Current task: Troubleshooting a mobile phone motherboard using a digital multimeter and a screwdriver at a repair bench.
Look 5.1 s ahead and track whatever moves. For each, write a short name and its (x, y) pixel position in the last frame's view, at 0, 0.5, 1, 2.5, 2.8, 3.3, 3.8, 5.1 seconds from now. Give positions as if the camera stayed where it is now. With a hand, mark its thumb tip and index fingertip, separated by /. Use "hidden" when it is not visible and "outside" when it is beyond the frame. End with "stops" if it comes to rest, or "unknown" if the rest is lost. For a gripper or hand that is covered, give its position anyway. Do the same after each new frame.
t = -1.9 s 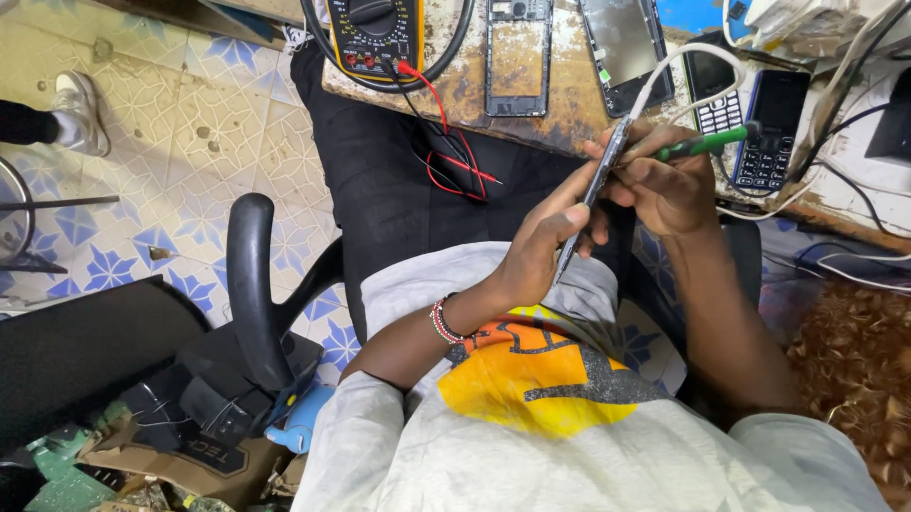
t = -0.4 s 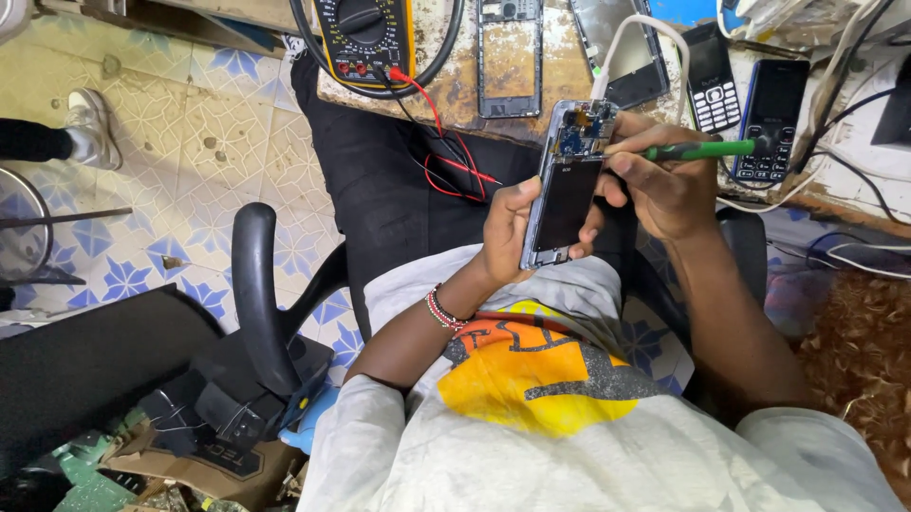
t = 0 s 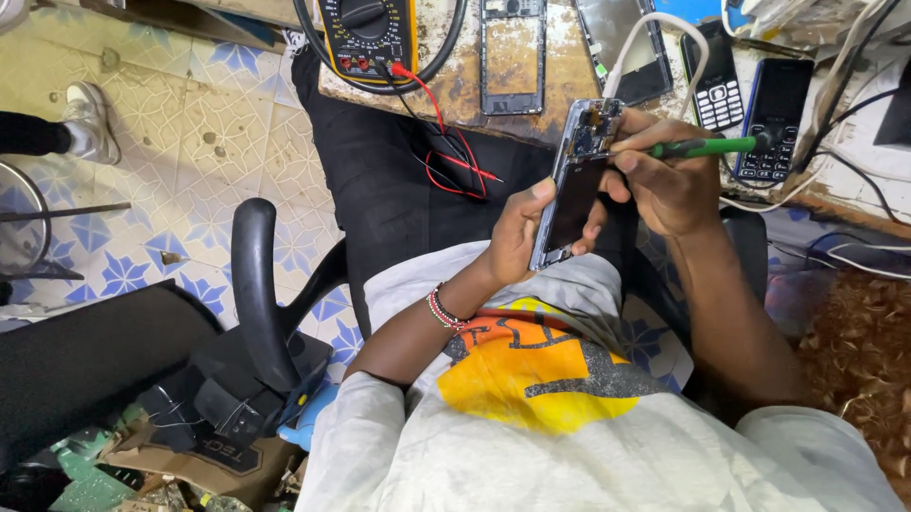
opened smartphone: (575, 185) (629, 207) (654, 211) (668, 215) stops
green-handled screwdriver: (689, 148) (702, 148) (708, 138) hidden hidden hidden hidden hidden
white charging cable: (666, 18) (733, 29) (742, 48) (774, 55) stops
left hand: (547, 185)/(613, 172) (617, 233)/(625, 150) (653, 245)/(626, 145) (658, 259)/(629, 151) stops
right hand: (619, 163)/(621, 153) (651, 175)/(644, 161) (661, 154)/(639, 156) (664, 172)/(646, 166) (669, 174)/(649, 166) (674, 169)/(650, 164) (676, 169)/(649, 164) (683, 166)/(649, 163)

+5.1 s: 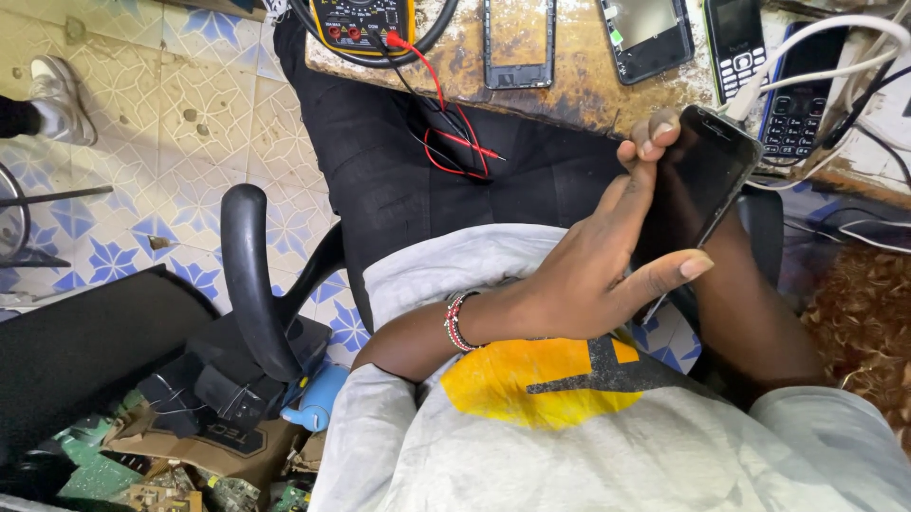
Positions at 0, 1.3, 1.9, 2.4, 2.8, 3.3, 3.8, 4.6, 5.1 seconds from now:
right hand: (705, 145)/(668, 143) (706, 145)/(664, 141) (698, 145)/(663, 139) (690, 146)/(662, 138) stops

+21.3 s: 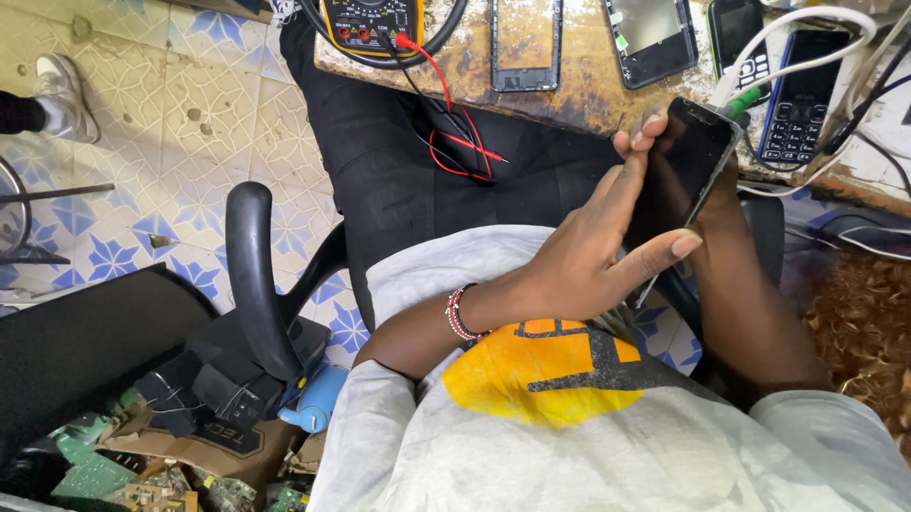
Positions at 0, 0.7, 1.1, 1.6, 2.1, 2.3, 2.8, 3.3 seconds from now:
opened smartphone: (679, 189) (655, 170) (587, 149) (580, 144) (565, 123) (569, 120) (568, 140) (574, 150)
green-handled screwdriver: (740, 104) (730, 106) (727, 112) (735, 124) (732, 141) (730, 145) (730, 146) (719, 145)
white charging cable: (820, 13) (782, 2) (653, 18) (639, 13) (683, 50) (688, 48) (619, 19) (623, 34)
left hand: (684, 236)/(648, 122) (660, 199)/(652, 118) (553, 144)/(631, 144) (531, 135)/(625, 134) (591, 138)/(560, 83) (601, 141)/(551, 80) (556, 141)/(610, 108) (527, 149)/(646, 130)
right hand: (707, 129)/(657, 132) (681, 144)/(638, 109) (661, 133)/(651, 135) (662, 132)/(651, 126) (655, 105)/(637, 93) stops

